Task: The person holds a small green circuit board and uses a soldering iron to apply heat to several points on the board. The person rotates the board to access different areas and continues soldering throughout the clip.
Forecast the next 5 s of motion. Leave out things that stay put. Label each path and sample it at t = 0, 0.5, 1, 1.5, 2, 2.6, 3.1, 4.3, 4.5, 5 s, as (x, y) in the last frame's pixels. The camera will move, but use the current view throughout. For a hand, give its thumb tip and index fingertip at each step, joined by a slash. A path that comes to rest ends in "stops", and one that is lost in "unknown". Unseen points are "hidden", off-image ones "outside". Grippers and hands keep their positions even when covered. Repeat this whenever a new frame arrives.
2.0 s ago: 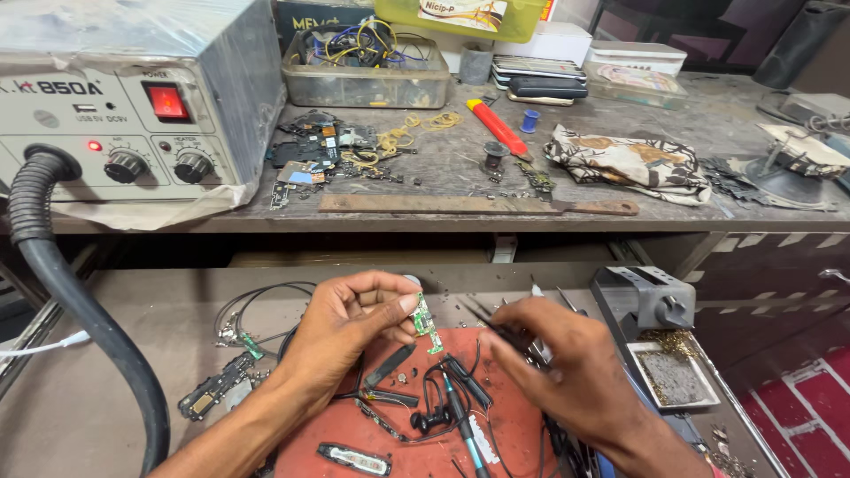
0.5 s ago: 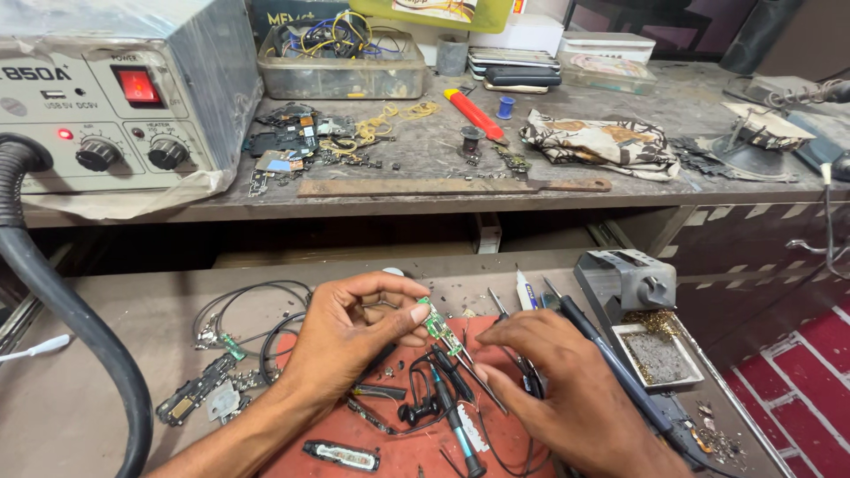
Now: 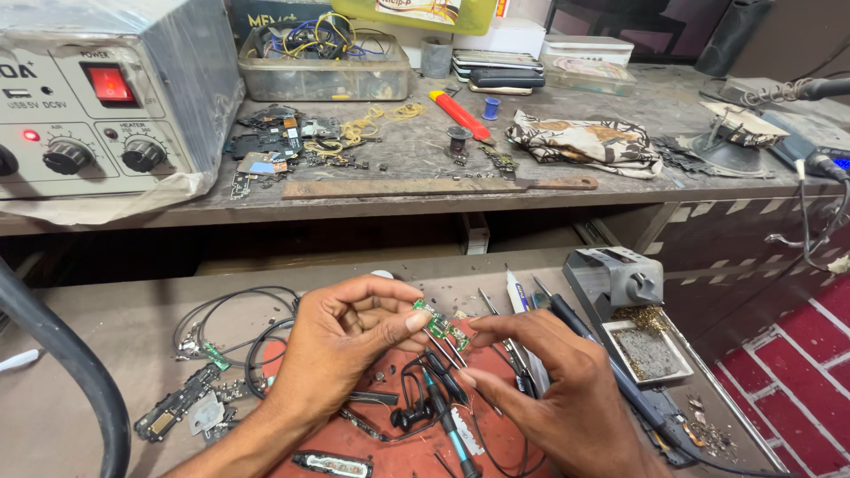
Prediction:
blue-grey soldering iron with black grip: (614, 376) (614, 376) (614, 376) (614, 376) (587, 339) (573, 319) (576, 321) (615, 337) (649, 331) (698, 258)
left hand: (415, 318)/(421, 300) (412, 336)/(414, 312) (413, 345)/(412, 313) (409, 347)/(407, 314) (406, 344)/(404, 313) (407, 344)/(402, 312) (401, 341)/(399, 311) (402, 337)/(398, 310) stops
right hand: (466, 382)/(473, 326) (467, 362)/(470, 332) (466, 353)/(469, 326) (471, 355)/(467, 318) (578, 339)/(595, 313) (547, 336)/(567, 325) (540, 357)/(545, 335) (596, 341)/(619, 333) (636, 335)/(644, 323) (686, 260)/(720, 254)

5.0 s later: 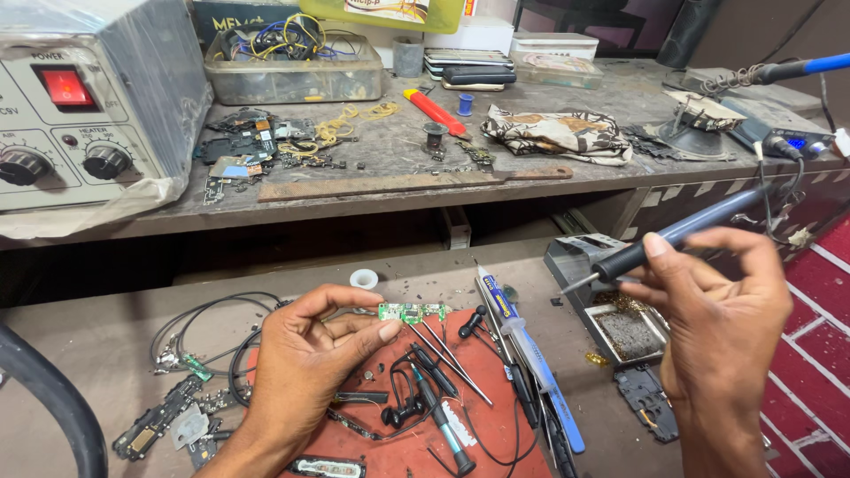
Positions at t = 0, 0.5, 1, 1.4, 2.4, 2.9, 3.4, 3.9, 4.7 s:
small green circuit board: (413, 313) (404, 304) (376, 286) (378, 286) (379, 298) (373, 292) stops
blue-grey soldering iron with black grip: (671, 238) (648, 230) (587, 237) (573, 243) (549, 290) (532, 290) (520, 315) (522, 302) (518, 303)
left hand: (385, 330)/(380, 304) (376, 322)/(371, 293) (352, 303)/(346, 279) (353, 299)/(350, 272) (351, 319)/(349, 288) (352, 321)/(344, 291) (352, 321)/(343, 288) (354, 326)/(341, 296) (356, 327)/(343, 301)
right hand: (659, 240)/(691, 232) (656, 217)/(631, 219) (536, 214)/(537, 207) (535, 222)/(515, 215) (519, 284)/(512, 276) (505, 287)/(502, 275) (484, 318)/(483, 295) (492, 298)/(488, 288) (489, 300)/(484, 295)

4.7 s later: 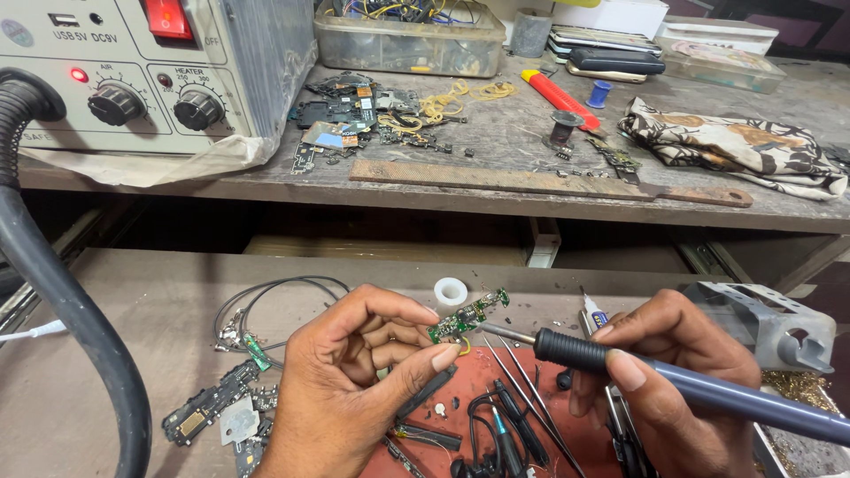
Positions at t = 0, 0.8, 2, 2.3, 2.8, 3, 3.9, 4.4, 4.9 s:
blue-grey soldering iron with black grip: (668, 374) (671, 380) (696, 352) (681, 371) (675, 380) (674, 379) (664, 399) (688, 382) (683, 386)
right hand: (627, 363)/(611, 349) (632, 363)/(614, 351) (667, 322)/(619, 319) (637, 352)/(619, 329) (621, 361)/(619, 338) (617, 360)/(618, 338) (597, 385)/(606, 356) (646, 367)/(649, 332) (646, 363)/(632, 335)

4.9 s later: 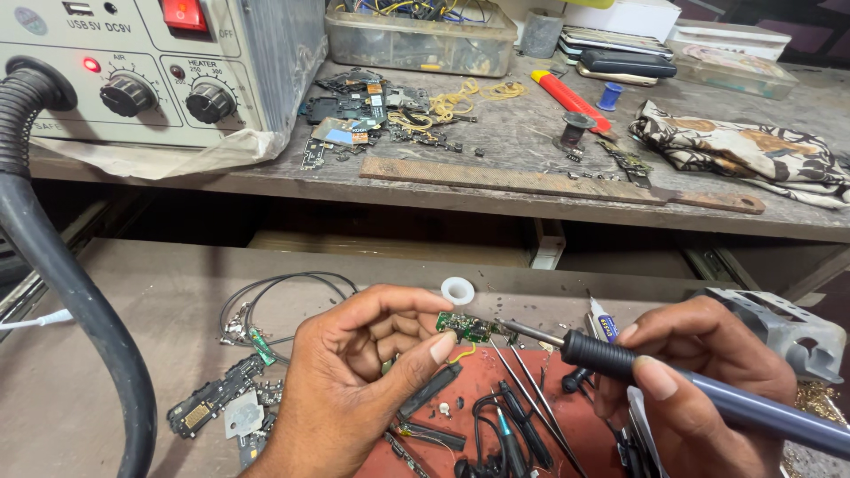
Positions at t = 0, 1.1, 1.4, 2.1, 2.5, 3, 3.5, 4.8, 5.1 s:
small green circuit board: (475, 328) (467, 360) (465, 358) (465, 362) (465, 363) (459, 353) (451, 351) (452, 360) (453, 361)
blue-grey soldering iron with black grip: (691, 389) (667, 382) (666, 383) (664, 384) (664, 384) (660, 379) (659, 379) (649, 375) (648, 378)
left hand: (445, 348)/(447, 307) (444, 351)/(451, 316) (442, 351)/(453, 316) (442, 350)/(455, 317) (440, 348)/(455, 319) (435, 342)/(448, 308) (432, 334)/(447, 309) (433, 343)/(448, 313) (436, 344)/(451, 312)
right hand: (655, 365)/(640, 337) (614, 369)/(598, 351) (611, 367)/(598, 351) (604, 372)/(597, 349) (604, 373)/(599, 348) (599, 366)/(596, 338) (594, 366)/(589, 342) stops

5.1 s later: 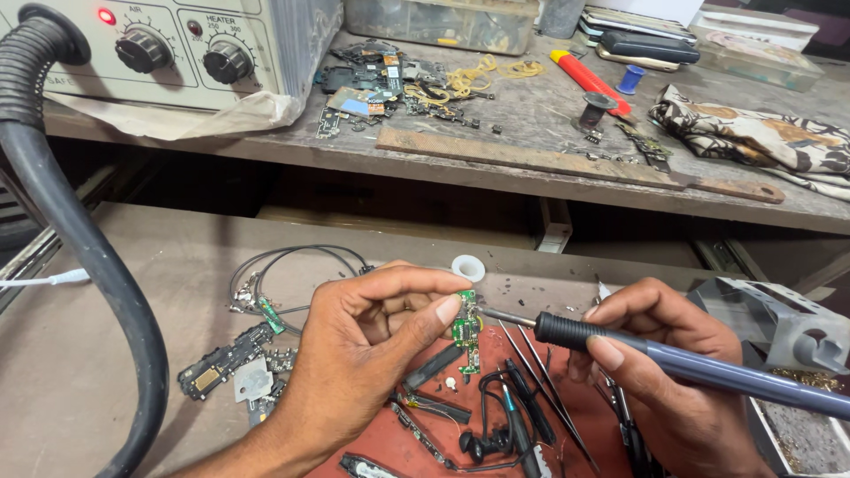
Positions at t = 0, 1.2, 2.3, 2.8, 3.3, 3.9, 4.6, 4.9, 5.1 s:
small green circuit board: (467, 331) (469, 333) (471, 336) (472, 337) (473, 337) (471, 333) (481, 300) (486, 288) (484, 288)
blue-grey soldering iron with black grip: (661, 357) (665, 361) (674, 362) (668, 362) (667, 358) (688, 362) (716, 355) (722, 356) (715, 356)
left hand: (451, 313)/(467, 282) (451, 315)/(467, 284) (455, 321)/(471, 287) (453, 323)/(470, 292) (454, 322)/(470, 292) (458, 319)/(471, 290) (454, 322)/(468, 302) (462, 330)/(474, 309) (461, 334)/(466, 290)
right hand: (602, 346)/(597, 321) (608, 349)/(598, 329) (620, 350)/(614, 332) (614, 346)/(606, 331) (615, 344)/(603, 326) (636, 337)/(621, 329) (687, 326)/(656, 313) (690, 323)/(660, 309) (678, 328)/(654, 311)

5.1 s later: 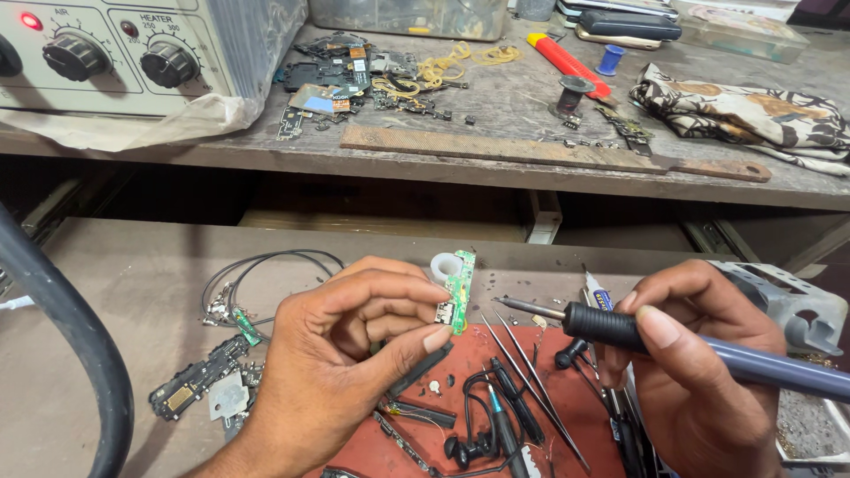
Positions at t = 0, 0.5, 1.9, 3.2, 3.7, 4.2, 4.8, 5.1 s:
small green circuit board: (457, 292) (458, 296) (465, 306) (472, 317) stops
blue-grey soldering iron with black grip: (700, 351) (669, 361) (684, 336) (681, 338) stops
left hand: (435, 342)/(439, 295) (440, 349)/(439, 285) (445, 361)/(454, 287) (453, 371)/(463, 296) stops
right hand: (662, 323)/(636, 305) (607, 351)/(605, 318) (630, 325)/(628, 299) (623, 323)/(614, 299) stops

